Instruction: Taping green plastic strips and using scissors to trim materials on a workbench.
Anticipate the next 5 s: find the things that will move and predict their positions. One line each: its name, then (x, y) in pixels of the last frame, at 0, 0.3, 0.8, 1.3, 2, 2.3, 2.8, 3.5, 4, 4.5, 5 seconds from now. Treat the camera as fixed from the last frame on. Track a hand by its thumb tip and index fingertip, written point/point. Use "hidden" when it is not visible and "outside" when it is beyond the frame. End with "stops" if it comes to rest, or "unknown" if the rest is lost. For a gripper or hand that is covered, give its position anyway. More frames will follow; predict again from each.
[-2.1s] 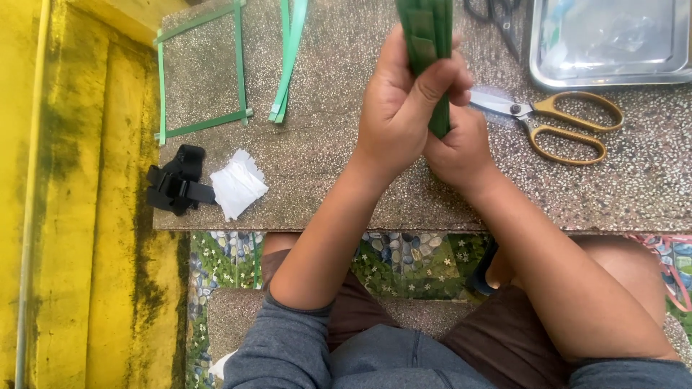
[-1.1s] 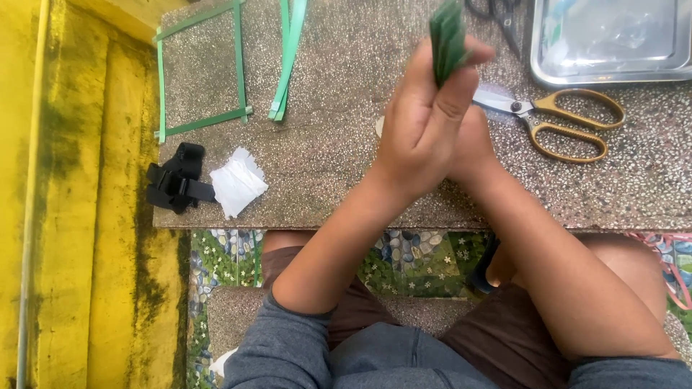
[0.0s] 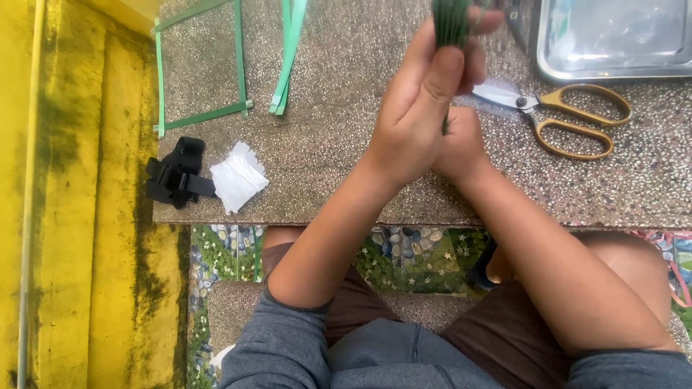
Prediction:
thick bundle of green plastic strips: (450, 49) (449, 49) (441, 47) (431, 59) (438, 101) (434, 101) (432, 100) (418, 107) (400, 93) (405, 85) (425, 79)
left hand: (455, 52)/(491, 20) (457, 60)/(483, 41) (456, 61)/(482, 59) (450, 68)/(470, 55) (449, 10)/(496, 61) (458, 1)/(487, 59) outside/(461, 67) (462, 25)/(429, 75) outside/(356, 18) outside/(389, 25) (491, 58)/(459, 107)
right hand: (413, 124)/(428, 142) (408, 127)/(426, 145) (412, 128)/(430, 147) (415, 123)/(427, 145) (409, 123)/(437, 152) (412, 124)/(437, 152) (413, 127)/(432, 153) (394, 135)/(425, 153) (407, 131)/(412, 164) (406, 114)/(419, 146) (405, 134)/(431, 153)

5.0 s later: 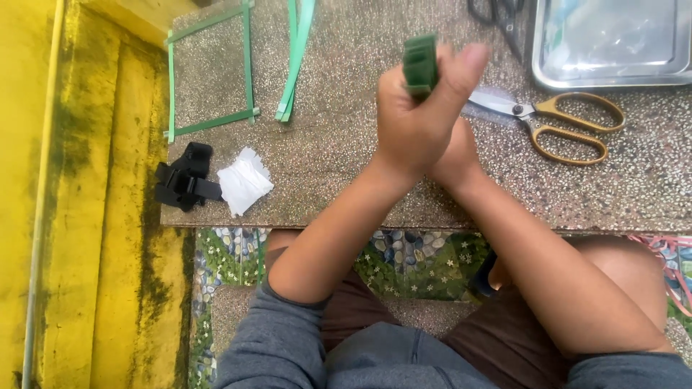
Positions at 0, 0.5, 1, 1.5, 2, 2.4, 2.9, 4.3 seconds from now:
thick bundle of green plastic strips: (422, 86) (424, 79) (441, 83) (446, 73) (435, 76) (421, 107) (430, 113) (393, 141)
left hand: (477, 66)/(450, 111) (487, 58)/(452, 105) (487, 69)/(466, 100) (459, 85)/(470, 101) (441, 67)/(456, 85) (378, 58)/(418, 91) (368, 67)/(410, 105) (357, 29)/(368, 94)
right hand: (405, 139)/(430, 157) (404, 136)/(428, 156) (405, 138)/(428, 161) (404, 132)/(425, 157) (406, 131)/(425, 157) (419, 128)/(438, 156) (433, 123)/(450, 151) (407, 152)/(440, 170)

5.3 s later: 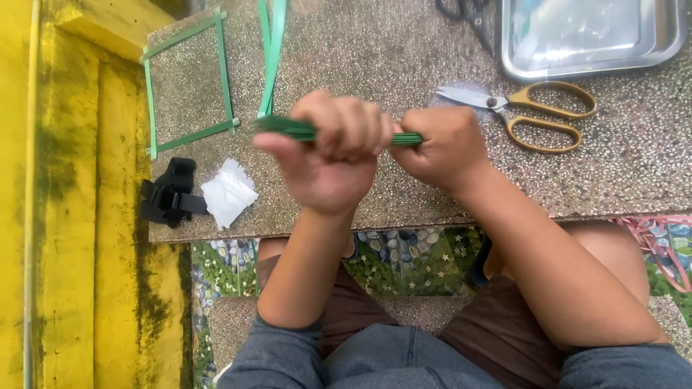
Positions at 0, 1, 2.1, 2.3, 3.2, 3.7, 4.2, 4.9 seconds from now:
thick bundle of green plastic strips: (373, 137) (400, 90) (391, 93) (443, 33) (645, 2) outside outside outside
left hand: (267, 141)/(332, 155) (398, 58)/(418, 4) (389, 50)/(406, 31) (352, 21)/outside (268, 86)/(254, 70) (286, 78)/(243, 65) (272, 87)/(270, 85) (275, 81)/(277, 77)
right hand: (390, 131)/(416, 153) (383, 161)/(416, 169) (384, 156)/(414, 163) (424, 81)/(439, 108) (643, 39)/(673, 28) (637, 12)/(653, 24) outside (581, 4)/(580, 0)

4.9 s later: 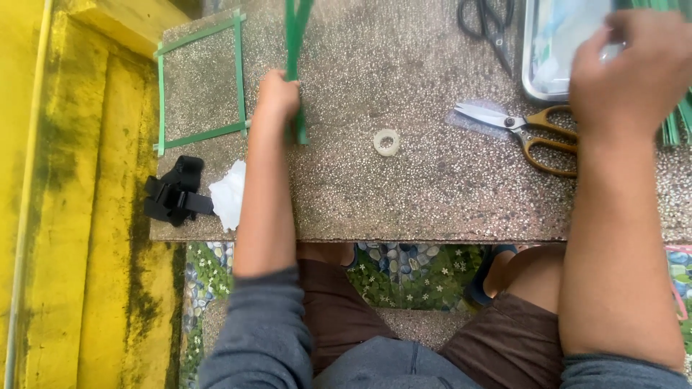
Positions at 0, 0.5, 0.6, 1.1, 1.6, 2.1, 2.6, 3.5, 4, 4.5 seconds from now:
thin bundle of green plastic strips: (293, 56) (404, 65) (420, 69) (443, 73) (431, 102) (417, 98) (433, 111) (453, 112) (481, 112) (480, 115)
left hand: (293, 85)/(295, 81) (402, 123)/(422, 113) (399, 119)/(426, 120) (402, 142)/(422, 129) (407, 148)/(423, 138) (398, 147)/(424, 138) (410, 154)/(430, 148) (424, 166)/(435, 183) (419, 167)/(425, 161) (406, 168)/(408, 177)
right hand: (606, 33)/(605, 30) (445, 91)/(433, 81) (430, 98)/(420, 91) (407, 110)/(392, 95) (428, 120)/(451, 45) (445, 120)/(461, 62) (451, 115)/(476, 22) (514, 55)/(481, 84) (656, 9)/(626, 35) (655, 32)/(658, 68)

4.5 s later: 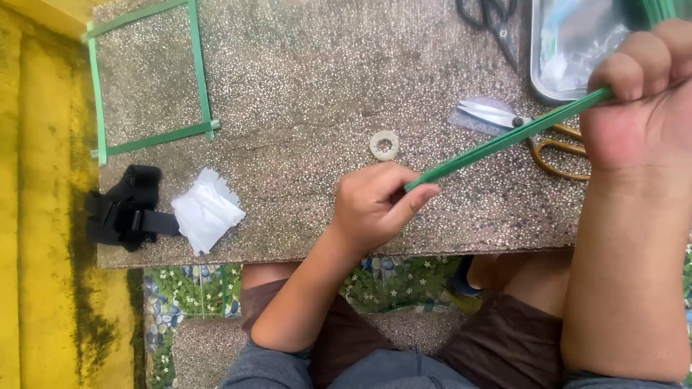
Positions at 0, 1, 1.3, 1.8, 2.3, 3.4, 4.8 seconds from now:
thin bundle of green plastic strips: (524, 131) (512, 133) (478, 124) (455, 95) (438, 98) (409, 88) (434, 97)
left hand: (429, 190)/(426, 197) (444, 194)/(462, 180) (433, 178)/(454, 176) (417, 163)/(434, 167) (408, 157)/(429, 158) (401, 148)/(421, 141) (413, 155)/(422, 136)
right hand: outside/(690, 73) (672, 31)/(618, 56) (559, 47)/(521, 65) (439, 105)/(419, 114) (416, 121)/(410, 122) (648, 82)/outside (434, 116)/(427, 125)

